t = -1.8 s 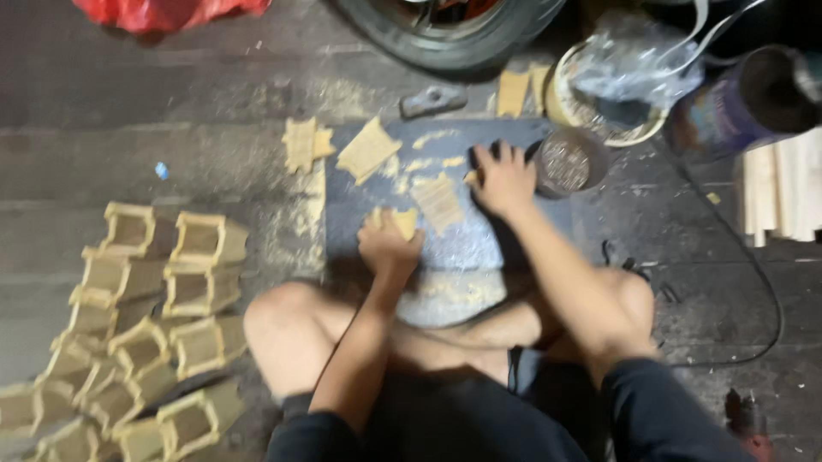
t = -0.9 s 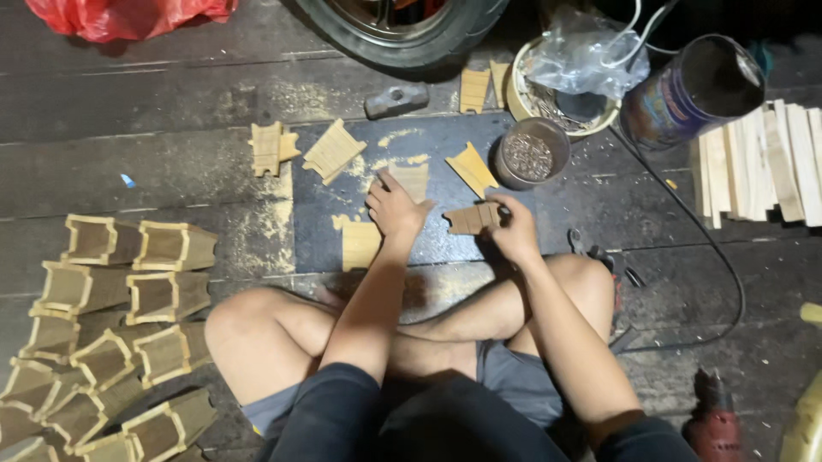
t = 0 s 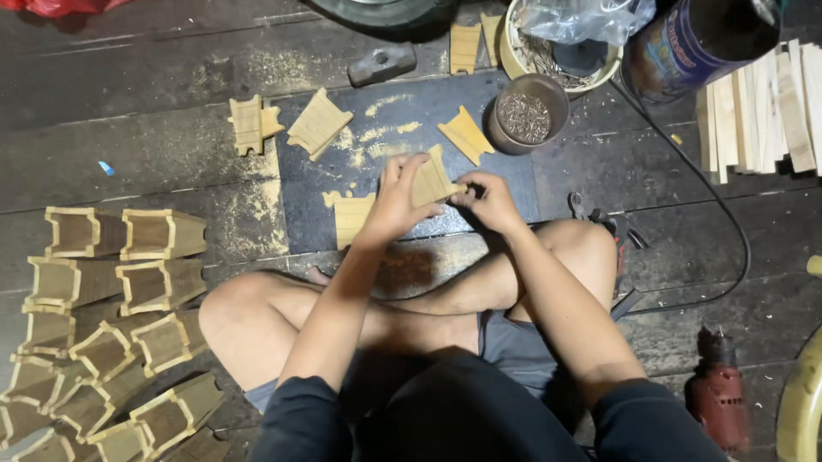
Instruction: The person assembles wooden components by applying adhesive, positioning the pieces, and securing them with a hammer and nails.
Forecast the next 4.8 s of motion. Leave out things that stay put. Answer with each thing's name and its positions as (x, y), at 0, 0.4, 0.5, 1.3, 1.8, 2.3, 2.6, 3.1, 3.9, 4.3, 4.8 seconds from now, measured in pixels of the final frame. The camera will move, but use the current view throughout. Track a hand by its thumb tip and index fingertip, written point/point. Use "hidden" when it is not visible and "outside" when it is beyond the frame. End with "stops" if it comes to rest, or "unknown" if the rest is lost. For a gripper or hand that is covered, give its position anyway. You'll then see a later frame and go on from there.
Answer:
left hand: (441, 213)/(429, 157) (443, 215)/(446, 160) (441, 208)/(433, 154) (420, 205)/(413, 200) (432, 207)/(425, 186) (437, 200)/(430, 197) (441, 201)/(432, 203) stops
right hand: (452, 202)/(454, 188) (457, 200)/(458, 184) (458, 197)/(459, 188) (466, 195)/(460, 193) (465, 194)/(459, 191) (467, 194)/(464, 188) (466, 197)/(471, 198) (488, 175)/(482, 166) (530, 110)/(526, 108) (481, 151)/(478, 154) (453, 191)/(453, 189)

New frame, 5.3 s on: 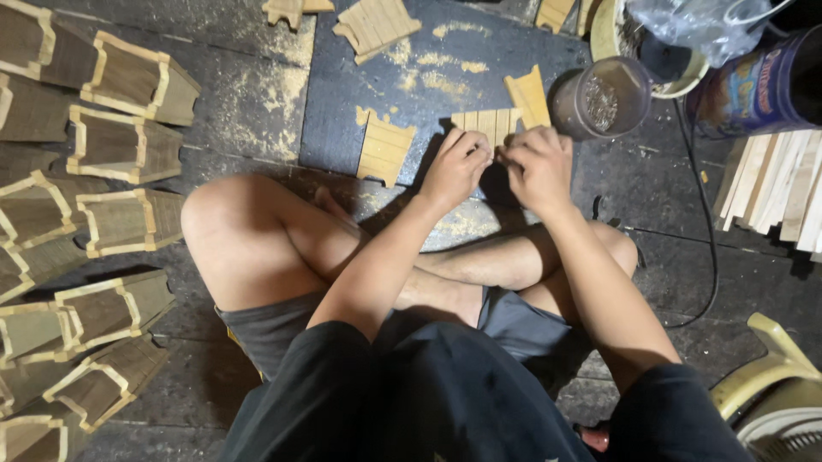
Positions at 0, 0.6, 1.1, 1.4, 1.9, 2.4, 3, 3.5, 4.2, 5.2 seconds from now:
red-handled claw hammer: hidden hidden hidden hidden hidden hidden (624, 272) (712, 215) (548, 158) (567, 174)
right hand: (499, 155)/(505, 163) (509, 169)/(513, 154) (510, 165)/(509, 166) (512, 166)/(515, 150) (517, 159)/(520, 146) (539, 168)/(545, 150) (601, 280)/(613, 269) (659, 240)/(703, 230) (558, 180)/(544, 173) (584, 201)/(573, 178)

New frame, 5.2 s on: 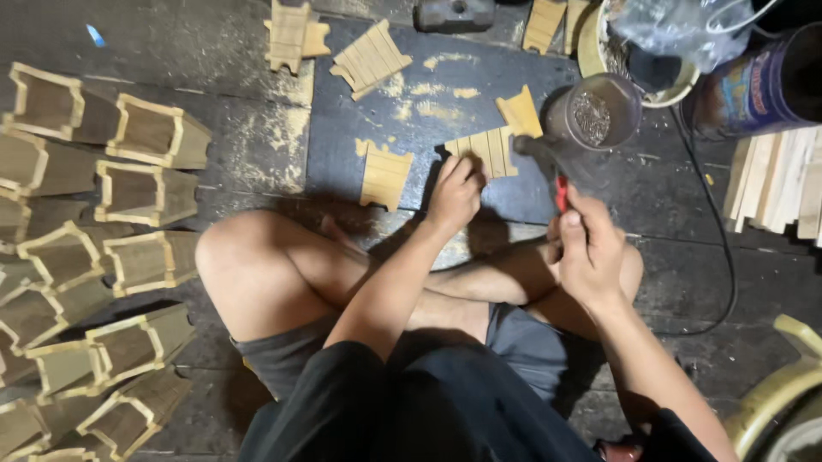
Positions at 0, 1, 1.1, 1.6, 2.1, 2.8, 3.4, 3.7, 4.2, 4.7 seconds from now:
tan grooved wooden panel: (483, 153) (485, 148) (488, 148) (483, 145) (478, 139) (455, 146) (465, 150) stops
brown grooved wooden panel: hidden hidden hidden hidden hidden (474, 185) (477, 203) stops
red-handled claw hammer: (559, 186) (580, 185) (570, 180) (543, 197) (539, 172) (630, 214) (617, 220) stops
red electric drill: (712, 417) (712, 417) (712, 417) (712, 417) (712, 417) (713, 433) (714, 442) (696, 419) (720, 271) (412, 116)
left hand: (484, 175)/(481, 183) (489, 173)/(476, 176) (490, 174)/(477, 176) (483, 176)/(480, 179) (489, 162)/(486, 167) (458, 170)/(461, 143) (458, 172)/(462, 146) (450, 186)/(458, 151) (464, 178)/(463, 146) (465, 182)/(468, 145)
right hand: (574, 213)/(562, 191) (573, 205)/(583, 181) (573, 208)/(579, 183) (522, 164)/(528, 159) (559, 150)/(570, 159) (656, 214)/(664, 220) (655, 448)/outside (669, 446)/(659, 438) (711, 363)/(812, 329) (557, 236)/(590, 175)

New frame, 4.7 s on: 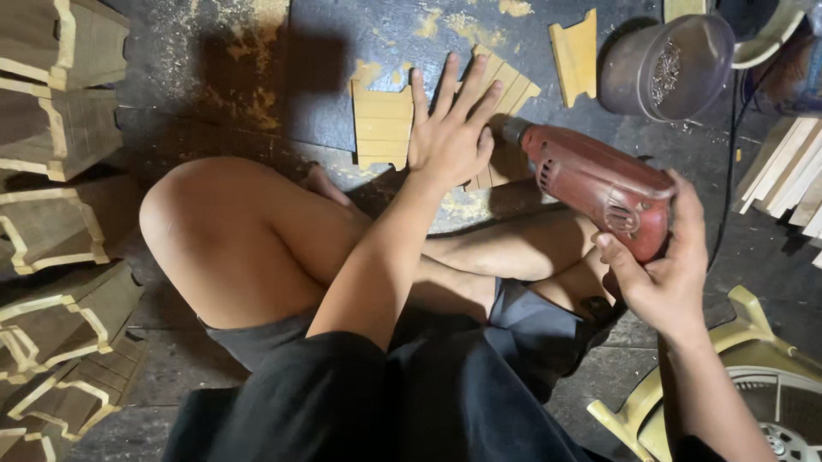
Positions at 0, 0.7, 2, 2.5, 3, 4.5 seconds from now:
tan grooved wooden panel: (498, 87) (498, 87) (498, 87) (502, 95) (511, 78) (525, 102)
red electric drill: (593, 184) (591, 184) (573, 181) (817, 388) (642, 348) (662, 363)
left hand: (489, 132)/(503, 82) (493, 129)/(503, 84) (471, 142)/(507, 82) (483, 133)/(517, 83) (511, 104)/(499, 63) (513, 139)/(533, 105)
right hand: (607, 237)/(674, 174) (611, 235)/(679, 172) (595, 237)/(626, 155) (754, 404)/outside (619, 363)/(609, 345) (534, 143)/(549, 129)

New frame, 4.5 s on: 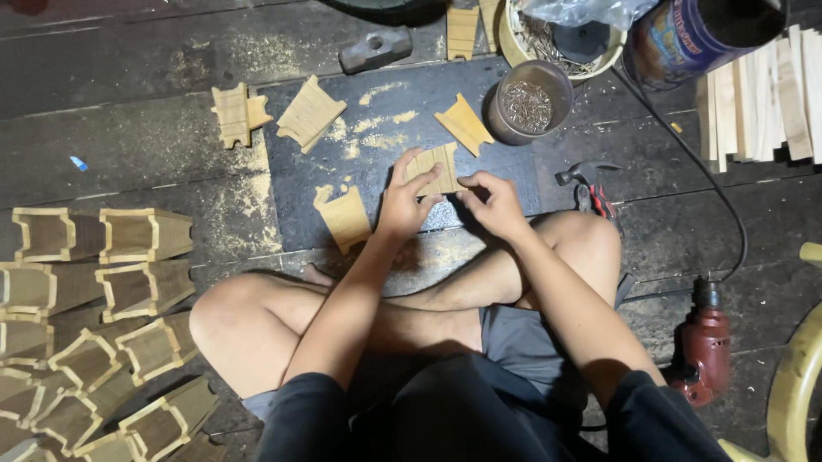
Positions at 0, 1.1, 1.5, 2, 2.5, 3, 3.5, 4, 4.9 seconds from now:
right hand: (456, 194)/(460, 180) (534, 104)/(538, 101) (543, 95)/(541, 91) (537, 103)/(526, 94) (538, 123)/(535, 116) (646, 129)/(657, 131) (525, 187)/(522, 187) (453, 189)/(452, 189) (455, 186)/(457, 186)

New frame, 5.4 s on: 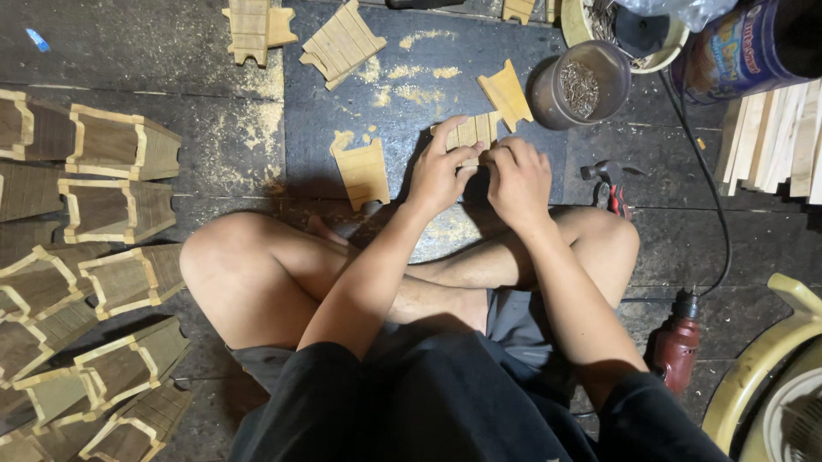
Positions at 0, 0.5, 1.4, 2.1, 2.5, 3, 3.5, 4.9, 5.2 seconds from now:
right hand: (490, 160)/(489, 160) (500, 163)/(499, 149) (500, 165)/(501, 163) (503, 166)/(503, 164) (607, 195)/(618, 180) (498, 158)/(502, 150) (500, 167)/(504, 150) (599, 199)/(617, 193) (616, 187)/(625, 195)

